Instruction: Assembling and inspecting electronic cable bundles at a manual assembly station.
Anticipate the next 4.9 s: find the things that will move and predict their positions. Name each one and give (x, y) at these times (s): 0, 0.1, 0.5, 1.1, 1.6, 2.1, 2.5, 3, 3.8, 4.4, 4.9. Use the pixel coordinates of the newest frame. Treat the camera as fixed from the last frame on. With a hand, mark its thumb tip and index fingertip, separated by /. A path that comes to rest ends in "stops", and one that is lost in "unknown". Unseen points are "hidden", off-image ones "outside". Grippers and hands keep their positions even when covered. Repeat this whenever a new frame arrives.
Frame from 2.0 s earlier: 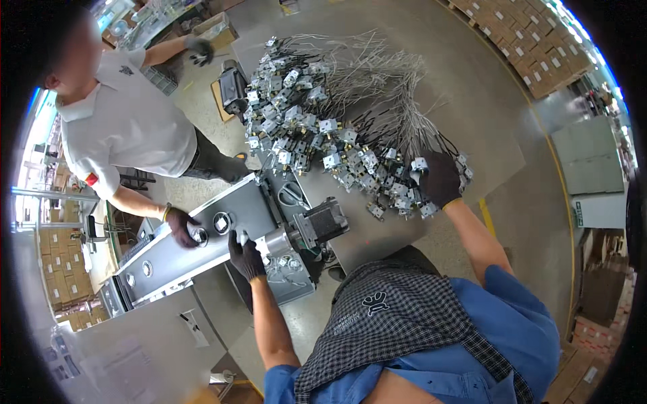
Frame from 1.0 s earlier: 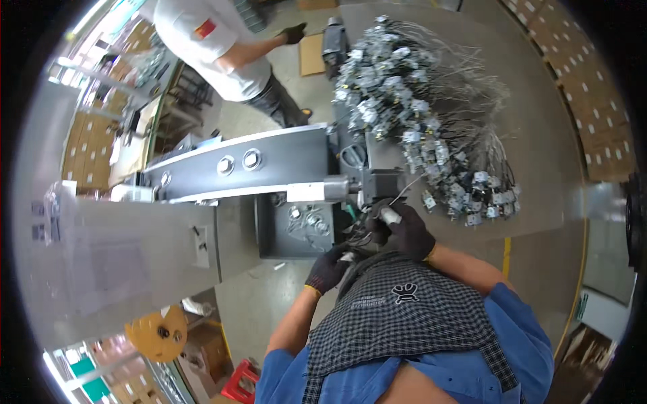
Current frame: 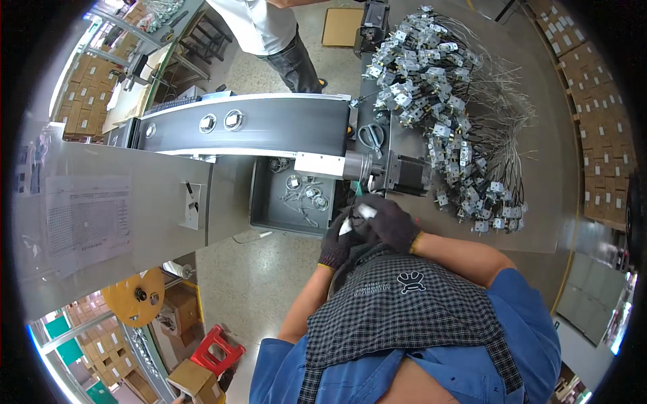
metal thermostat with capillary wire: (359, 219) (365, 213) (348, 211) (362, 224) (353, 189) (297, 130) (285, 124) stops
metal thermostat with capillary wire: hidden hidden hidden hidden hidden hidden (508, 183) (492, 218) (359, 208) (347, 220) (360, 215)
left hand: (350, 223)/(349, 211) (353, 200)/(350, 188) (335, 202)/(332, 192) (369, 241)/(354, 217) (361, 196)/(349, 166) (310, 130)/(296, 123) (320, 212)/(311, 199) (379, 221)/(380, 203) (334, 274)/(331, 268) (325, 289)/(324, 289) (354, 212)/(349, 193)
right hand: (365, 211)/(361, 203) (377, 213)/(371, 203) (368, 196)/(376, 165) (348, 205)/(339, 217) (362, 179)/(356, 170) (372, 189)/(373, 174) (491, 181)/(498, 179) (479, 217)/(471, 212) (362, 207)/(350, 203) (344, 209)/(337, 224) (368, 213)/(363, 205)

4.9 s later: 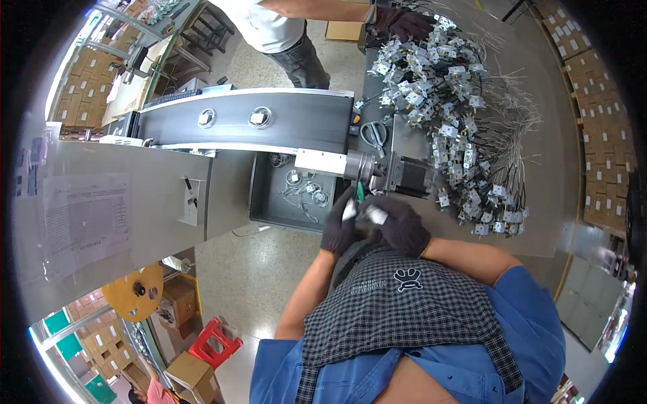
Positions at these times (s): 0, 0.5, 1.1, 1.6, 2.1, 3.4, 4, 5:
metal thermostat with capillary wire: (363, 215) (351, 212) (361, 234) (320, 139) (291, 123) (166, 120) stops
metal thermostat with capillary wire: hidden hidden hidden hidden hidden (438, 221) (350, 203) (349, 222)
left hand: (356, 211)/(352, 191) (347, 216)/(344, 201) (374, 245)/(358, 219) (317, 141)/(319, 133) (293, 135)/(281, 128) (407, 226)/(401, 224) (329, 274)/(327, 272) (342, 231)/(343, 224)
right hand: (370, 213)/(365, 205) (348, 199)/(348, 154) (351, 213)/(343, 221) (388, 170)/(386, 159) (394, 176)/(398, 164) (432, 214)/(427, 205) (350, 193)/(341, 204) (355, 207)/(350, 207)

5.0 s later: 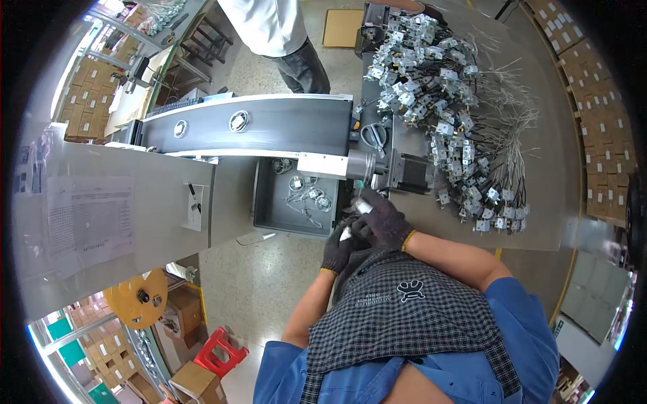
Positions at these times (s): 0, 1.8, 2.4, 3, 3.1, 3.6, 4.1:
metal thermostat with capillary wire: (356, 220) (321, 131) (292, 125) (168, 127) stops
metal thermostat with capillary wire: hidden hidden (501, 181) (421, 208) (425, 191) (349, 211) (357, 218)
left hand: (348, 231)/(349, 225) (320, 128)/(320, 121) (307, 134)/(296, 120) (409, 222)/(412, 211) (396, 232)/(397, 216) (335, 262)/(331, 261) (333, 268)/(331, 270)
right hand: (361, 206)/(356, 206) (467, 184)/(471, 173) (496, 180)/(504, 175) (429, 193)/(416, 197) (436, 179)/(419, 186) (351, 202)/(346, 212) (353, 212)/(348, 222)

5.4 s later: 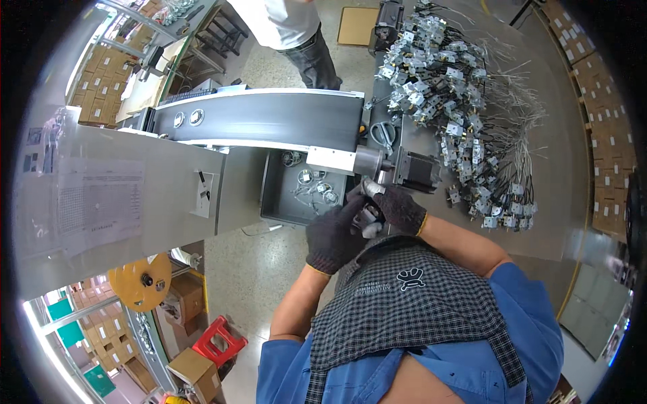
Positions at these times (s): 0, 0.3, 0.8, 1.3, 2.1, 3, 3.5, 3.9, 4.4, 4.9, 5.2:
metal thermostat with capillary wire: (367, 214) (377, 216) (330, 116) (179, 106) stops
metal thermostat with capillary wire: hidden hidden hidden hidden (510, 183) (361, 207) (358, 208) (372, 190) (369, 199) (380, 218) (387, 192)
left hand: (375, 227)/(366, 198) (384, 237)/(376, 211) (332, 121)/(329, 119) (315, 153)/(299, 141) (376, 215)/(369, 190) (339, 263)/(337, 252) (334, 261)/(332, 257) (360, 201)/(359, 183) (364, 212)/(357, 192) (381, 235)/(371, 208) (388, 217)/(380, 182)
right hand: (365, 186)/(356, 203) (368, 198)/(357, 209) (394, 168)/(403, 143) (434, 155)/(444, 142) (495, 183)/(489, 181) (360, 200)/(354, 208) (357, 209)/(351, 217) (378, 200)/(377, 186) (361, 191)/(365, 151) (369, 213)/(357, 211) (375, 187)/(363, 194)

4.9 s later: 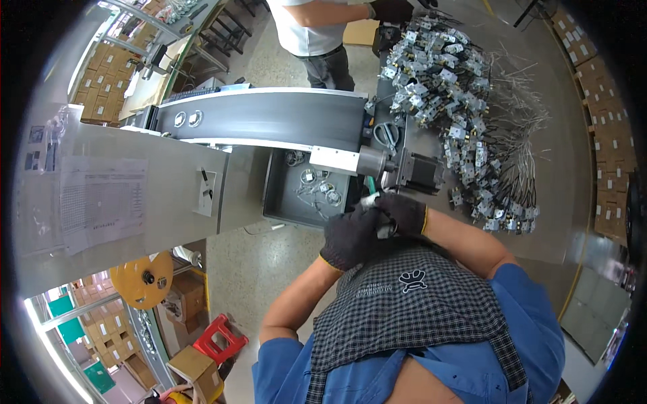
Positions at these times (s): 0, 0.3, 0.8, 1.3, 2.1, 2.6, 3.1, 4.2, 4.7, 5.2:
metal thermostat with capillary wire: (383, 219) (390, 194) (323, 112) (334, 107) stops
metal thermostat with capillary wire: hidden hidden hidden hidden (531, 199) (474, 209) (382, 220) (375, 192) (368, 188) (378, 218)
left hand: (384, 236)/(374, 209) (390, 218)/(383, 184) (312, 119)/(308, 114) (332, 193)/(325, 181) (417, 213)/(419, 194) (418, 224)/(420, 215) (348, 243)/(346, 241) (364, 202)/(362, 184) (360, 205)/(364, 200) (385, 240)/(374, 213)
right hand: (371, 214)/(360, 213) (378, 189)/(366, 195) (381, 179)/(380, 161) (495, 187)/(503, 187) (510, 200)/(506, 198) (442, 219)/(435, 217) (382, 219)/(376, 224) (384, 205)/(379, 194) (363, 184)/(364, 147) (364, 210)/(357, 220)

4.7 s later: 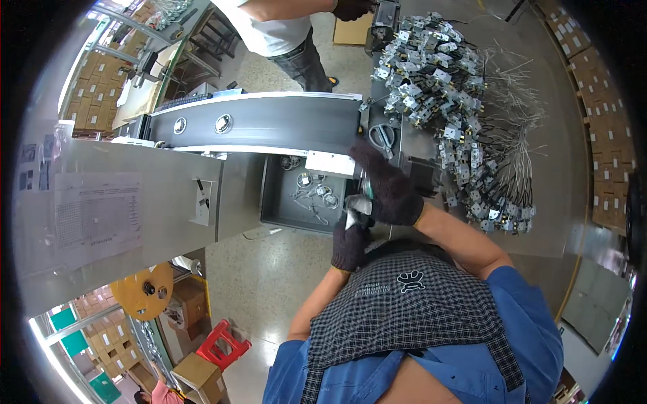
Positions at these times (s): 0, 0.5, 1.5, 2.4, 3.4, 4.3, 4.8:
metal thermostat with capillary wire: (359, 205) (372, 229) (317, 123) (192, 127) stops
metal thermostat with capillary wire: hidden hidden hidden (477, 198) (401, 202) (361, 221) (365, 199)
left hand: (354, 209)/(359, 204) (381, 244)/(369, 217) (324, 128)/(303, 120) (373, 214)/(374, 199) (343, 254)/(338, 241) (351, 230)/(353, 222) (354, 194)/(356, 181)
right hand: (357, 189)/(355, 152) (359, 214)/(352, 225) (388, 183)/(387, 173) (484, 192)/(478, 188) (418, 201)/(405, 209) (364, 213)/(359, 214) (377, 182)/(368, 148)

